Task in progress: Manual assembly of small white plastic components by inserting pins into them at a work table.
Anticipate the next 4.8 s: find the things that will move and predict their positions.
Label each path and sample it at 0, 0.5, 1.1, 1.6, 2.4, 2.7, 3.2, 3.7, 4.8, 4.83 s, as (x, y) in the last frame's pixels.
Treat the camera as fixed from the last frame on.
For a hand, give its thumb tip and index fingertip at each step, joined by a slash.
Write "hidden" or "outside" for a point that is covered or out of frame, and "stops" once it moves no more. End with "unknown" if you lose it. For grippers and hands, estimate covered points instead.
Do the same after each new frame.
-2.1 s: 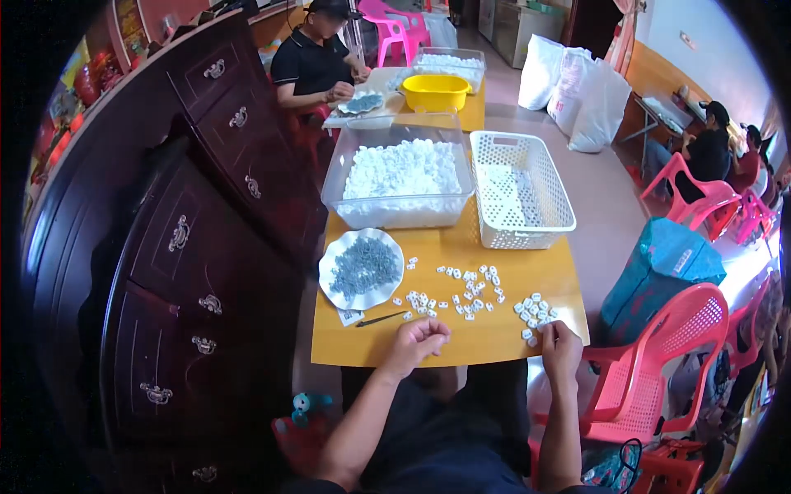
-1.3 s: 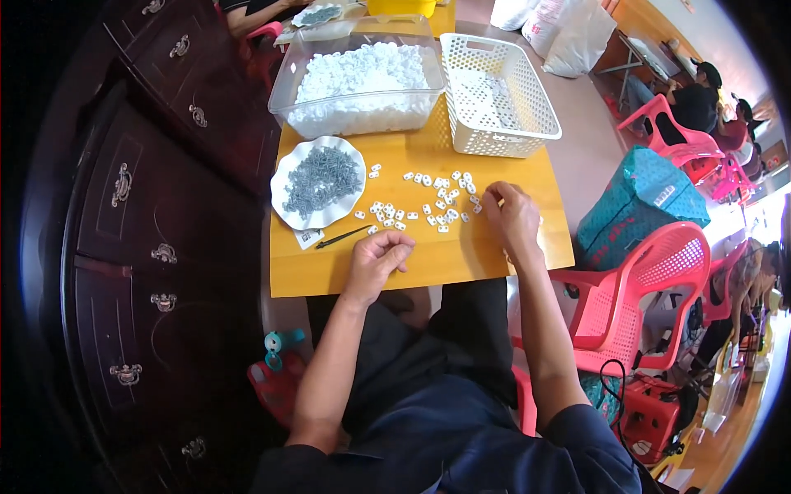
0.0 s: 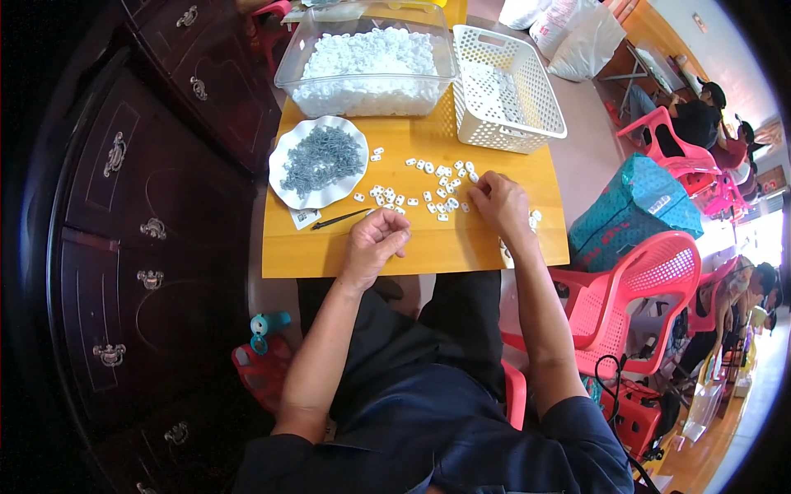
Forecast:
small white plastic insert with holes: hidden (486, 215) (456, 253) (454, 253) (451, 256) (451, 255) (471, 246) (474, 245) (460, 253) (460, 253)
round white plastic cap: (473, 177) (473, 177) (473, 177) (473, 177) (473, 177) (473, 177) (473, 177) hidden (446, 239) (444, 239)
left hand: (406, 232)/(406, 226) (411, 234)/(408, 228) (441, 247)/(441, 236) (444, 247)/(445, 235) (445, 250)/(446, 237) (447, 248)/(450, 235) (448, 192)/(455, 182) (464, 178)/(469, 177) (442, 240)/(447, 232) (440, 240)/(445, 232)
right hand: (476, 191)/(483, 188) (483, 214)/(483, 214) (460, 253)/(455, 245) (457, 254)/(457, 247) (454, 255)/(457, 253) (454, 254)/(457, 252) (474, 246)/(476, 245) (477, 245)/(479, 244) (464, 251)/(466, 248) (464, 252)/(466, 249)

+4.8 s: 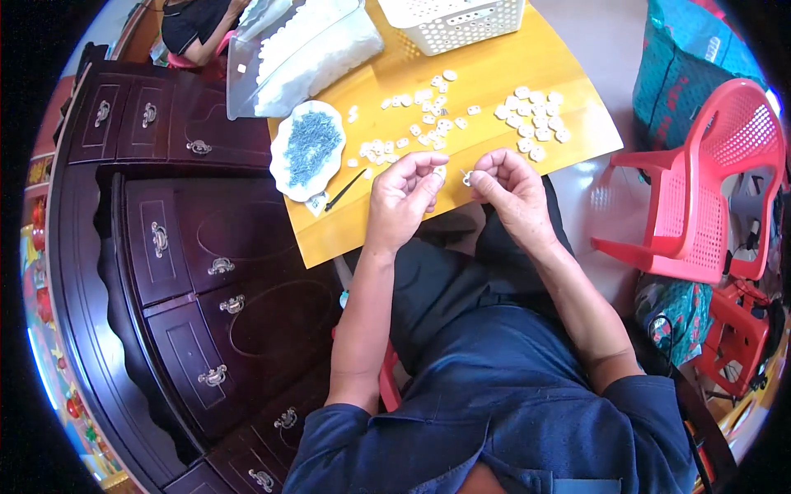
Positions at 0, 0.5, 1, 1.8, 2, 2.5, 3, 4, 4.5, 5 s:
small white plastic insert with holes: (468, 179) (469, 178) (463, 184) (458, 191) (459, 192) (458, 193) (461, 189) stops
round white plastic cap: (440, 172) (438, 174) (437, 178) (444, 180) (447, 181) (454, 186) (456, 183) (458, 181) (454, 182) (460, 180)
left hand: (439, 173)/(443, 161) (435, 173)/(439, 172) (437, 179)/(441, 169) (442, 189)/(448, 172) (442, 190)/(449, 172) (450, 191)/(458, 175) (460, 195)/(462, 173) (463, 196)/(465, 170) (452, 189)/(457, 172) (467, 199)/(462, 173)
right hand: (473, 175)/(477, 170) (474, 175)/(477, 170) (467, 180)/(470, 176) (462, 187)/(465, 182) (463, 188)/(465, 182) (462, 188)/(465, 183) (466, 184)/(468, 179) (470, 179)/(472, 173) (465, 184)/(468, 178) (469, 179)/(473, 173)

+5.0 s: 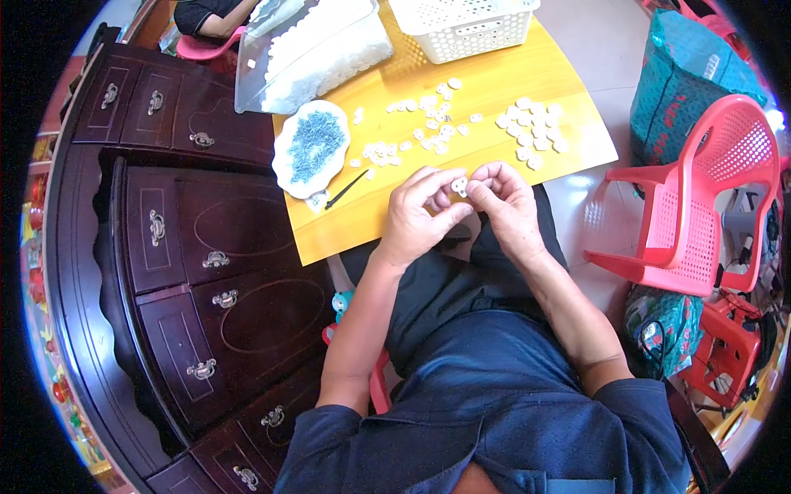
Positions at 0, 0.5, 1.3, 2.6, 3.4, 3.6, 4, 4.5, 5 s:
small white plastic insert with holes: (462, 190) (458, 191) (459, 194) (463, 190) (517, 154) stops
round white plastic cap: (460, 185) (457, 187) (459, 192) (463, 190) (517, 154) stops
left hand: (466, 204)/(462, 179) (464, 198)/(461, 176) (469, 200)/(465, 180) (471, 195)/(466, 179) (444, 117)/(444, 114) (447, 118)/(447, 116) (446, 120)/(439, 123) (445, 114)/(439, 116) (438, 109)/(437, 108)
right hand: (469, 185)/(473, 179) (471, 184)/(473, 180) (470, 184)/(473, 180) (474, 183)/(479, 180) (522, 153)/(528, 150) (522, 151)/(528, 149) (522, 154)/(528, 149) (522, 153)/(528, 144) (517, 155)/(522, 146)

